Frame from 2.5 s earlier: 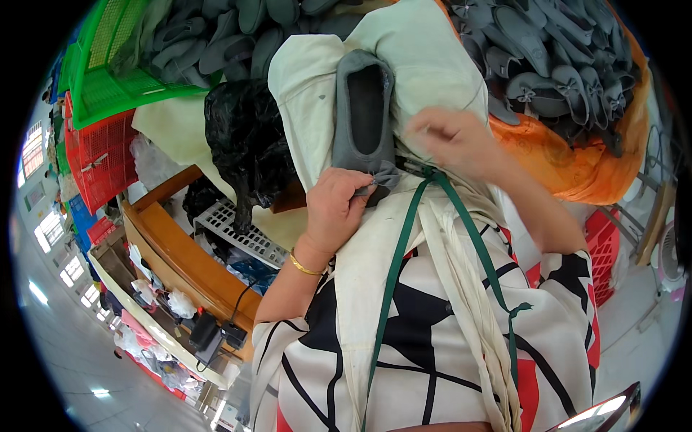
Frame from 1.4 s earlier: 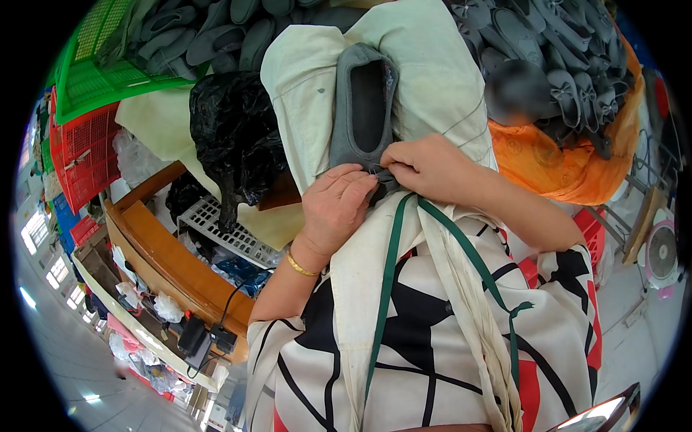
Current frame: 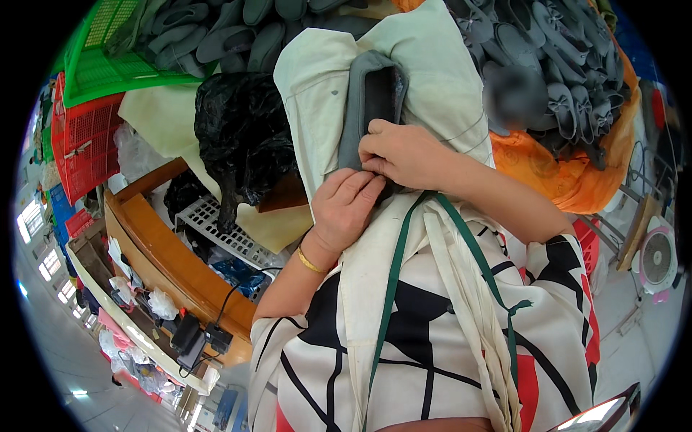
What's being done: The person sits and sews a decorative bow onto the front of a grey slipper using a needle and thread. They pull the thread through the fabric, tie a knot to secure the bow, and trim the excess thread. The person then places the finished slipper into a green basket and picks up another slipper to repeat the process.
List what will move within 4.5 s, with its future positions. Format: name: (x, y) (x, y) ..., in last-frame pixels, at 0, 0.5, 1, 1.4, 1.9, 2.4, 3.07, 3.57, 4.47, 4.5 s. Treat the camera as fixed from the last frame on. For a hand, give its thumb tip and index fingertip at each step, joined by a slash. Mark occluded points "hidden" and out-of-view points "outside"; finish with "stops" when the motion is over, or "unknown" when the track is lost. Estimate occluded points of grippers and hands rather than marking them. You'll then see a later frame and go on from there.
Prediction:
sewing needle with thread: (364, 165) (481, 61) (611, 41) (386, 165) (384, 169) (384, 170) (377, 167) stops
left hand: (371, 191)/(381, 178) (374, 185)/(374, 175) (376, 181)/(375, 167) (372, 177)/(367, 169) (368, 180)/(369, 172) (366, 179)/(369, 172) (364, 181)/(367, 171) (366, 181)/(365, 171) stops
right hand: (370, 164)/(374, 158) (513, 30)/(510, 35) unknown

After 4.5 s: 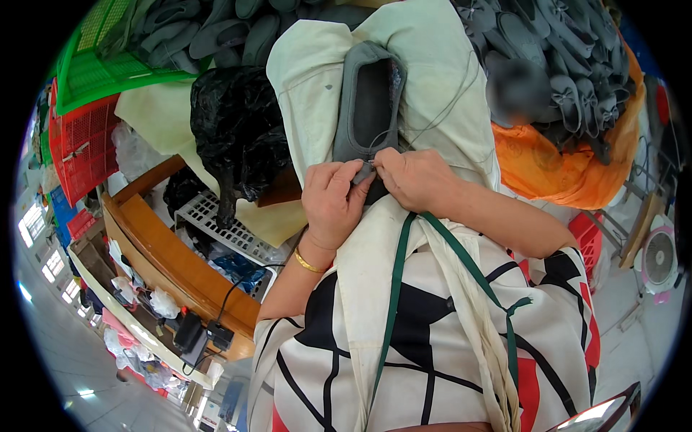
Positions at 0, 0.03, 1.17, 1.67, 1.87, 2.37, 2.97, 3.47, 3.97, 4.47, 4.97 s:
grey slipper with bow: (370, 114) (370, 115) (370, 116) (372, 116) (370, 118) (368, 118) (370, 119) (295, 119) (333, 133) (328, 130) (328, 125)
sewing needle with thread: (373, 160) (373, 160) (436, 64) (404, 95) (394, 106) (374, 127) (383, 106) (485, 60) (466, 72) (335, 106) (330, 105)
left hand: (365, 176)/(360, 165) (365, 176)/(359, 165) (367, 179)/(369, 167) (368, 179)/(373, 167) (363, 179)/(368, 166) (363, 175)/(367, 163) (364, 184)/(341, 177) (233, 139)/(224, 119) (280, 74)/(269, 79) (318, 116)/(300, 116) (318, 116)/(307, 108)
right hand: (384, 173)/(389, 164) (382, 172)/(388, 163) (444, 46)/(438, 69) unknown

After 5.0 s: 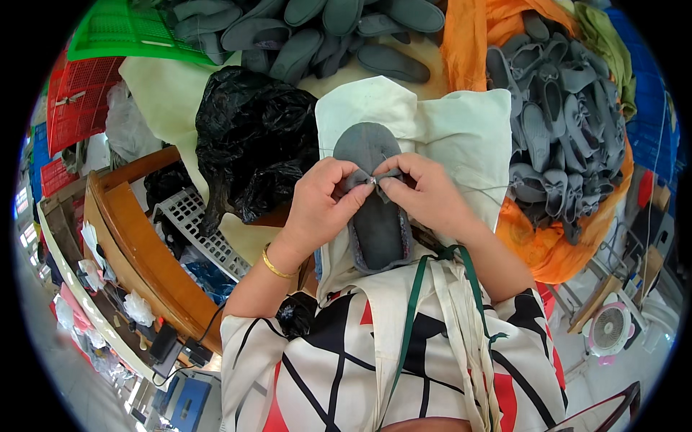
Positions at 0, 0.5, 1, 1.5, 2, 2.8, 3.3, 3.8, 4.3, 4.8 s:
sewing needle with thread: (379, 181) (413, 187) (454, 149) (469, 189) (493, 214) (383, 188) (372, 185) (372, 186) (370, 179) (367, 172)
left hand: (367, 190)/(357, 177) (365, 159)/(355, 168) (363, 155)/(352, 167) (359, 157)/(352, 167) (370, 173)/(367, 164) (365, 164)/(354, 166) (362, 164)/(354, 169) unknown
right hand: (380, 190)/(382, 176) (412, 188)/(427, 188) (458, 141)/(451, 184) (471, 183)/(468, 225) (495, 231)/(490, 224) (394, 196)/(388, 198) (386, 199)/(379, 198) (386, 200)/(379, 198) (375, 189)/(380, 185) (375, 187)/(379, 181)

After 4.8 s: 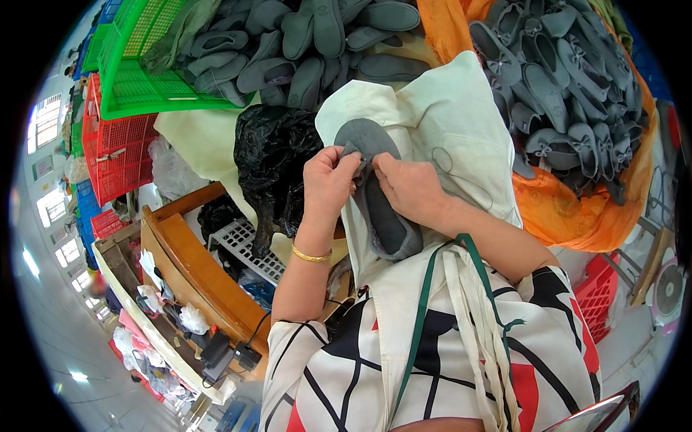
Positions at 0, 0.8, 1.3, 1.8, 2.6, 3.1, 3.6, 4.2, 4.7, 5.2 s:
sewing needle with thread: (369, 162) (368, 162) (367, 161) (367, 162) (353, 151) (467, 96) (662, 154) (406, 121) (401, 88) (465, 140)
left hand: (357, 154)/(358, 160) (357, 156)/(360, 160) (356, 154)/(359, 158) (357, 153)/(360, 158) (360, 154)/(361, 160) (361, 152)/(360, 159) (366, 150)/(364, 158) (370, 175)/(363, 150) (366, 168)/(359, 147) (382, 156)/(392, 139)
right hand: (380, 173)/(381, 167) (383, 172)/(381, 167) (379, 171)/(378, 165) (381, 171)/(378, 165) (364, 149)/(370, 150) (475, 99)/(472, 104) (665, 141)/(659, 141) (404, 139)/(413, 134) (403, 88)/(402, 117) (467, 151)/(463, 184)

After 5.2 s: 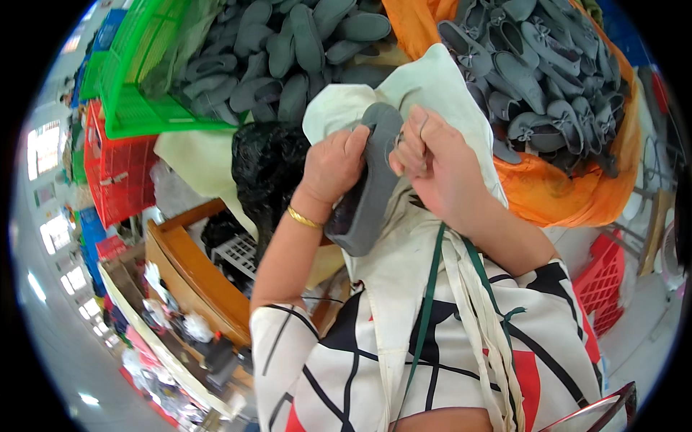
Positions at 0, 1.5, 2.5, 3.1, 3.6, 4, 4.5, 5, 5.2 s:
grey slipper with bow: (369, 181) (400, 219) (399, 216) (399, 215) (398, 214) (397, 214) (404, 219) stops
sewing needle with thread: (414, 110) (423, 189) (497, 126) (586, 146) (644, 187) (483, 152) (421, 196) (409, 179) (400, 185)
left hand: (359, 149)/(365, 131) (401, 182)/(396, 189) (392, 183)/(392, 190) (401, 185)/(399, 176) (403, 181)/(398, 174) (398, 173)/(393, 173) (411, 185)/(412, 194) (402, 188)/(403, 192) (403, 187)/(408, 189)
right hand: (417, 119)/(419, 149) (441, 191)/(439, 185) (505, 126)/(507, 132) (602, 145)/(598, 144) (640, 178)/(637, 177) (491, 168)/(490, 153) (431, 209)/(428, 199) (421, 186)/(421, 181) (413, 190)/(411, 185)

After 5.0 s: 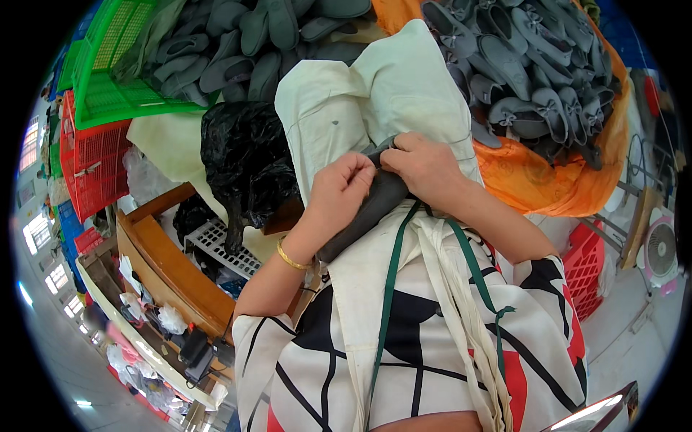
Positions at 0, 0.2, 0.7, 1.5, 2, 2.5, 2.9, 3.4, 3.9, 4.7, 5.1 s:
sewing needle with thread: (379, 161) (369, 167) (551, 104) (650, 151) hidden (403, 142) hidden hidden hidden (419, 160) (522, 129)
small dark thread snips: (419, 194) (419, 194) (419, 194) (419, 194) (419, 194) (419, 194) (413, 189) (393, 158) (385, 154) (416, 188) (416, 188)
left hand: (371, 170)/(373, 174) (373, 169)/(378, 171) (377, 174)/(375, 172) (374, 163)/(370, 163) (376, 153)/(372, 152) (370, 146)/(366, 146) (373, 141)/(374, 144) (372, 146)/(375, 149) (372, 145)/(375, 149) (377, 181)/(376, 182) (388, 184)/(390, 173)
right hand: (392, 168)/(392, 163) (383, 172)/(381, 167) (554, 105)/(557, 113) (660, 157)/(657, 160) unknown

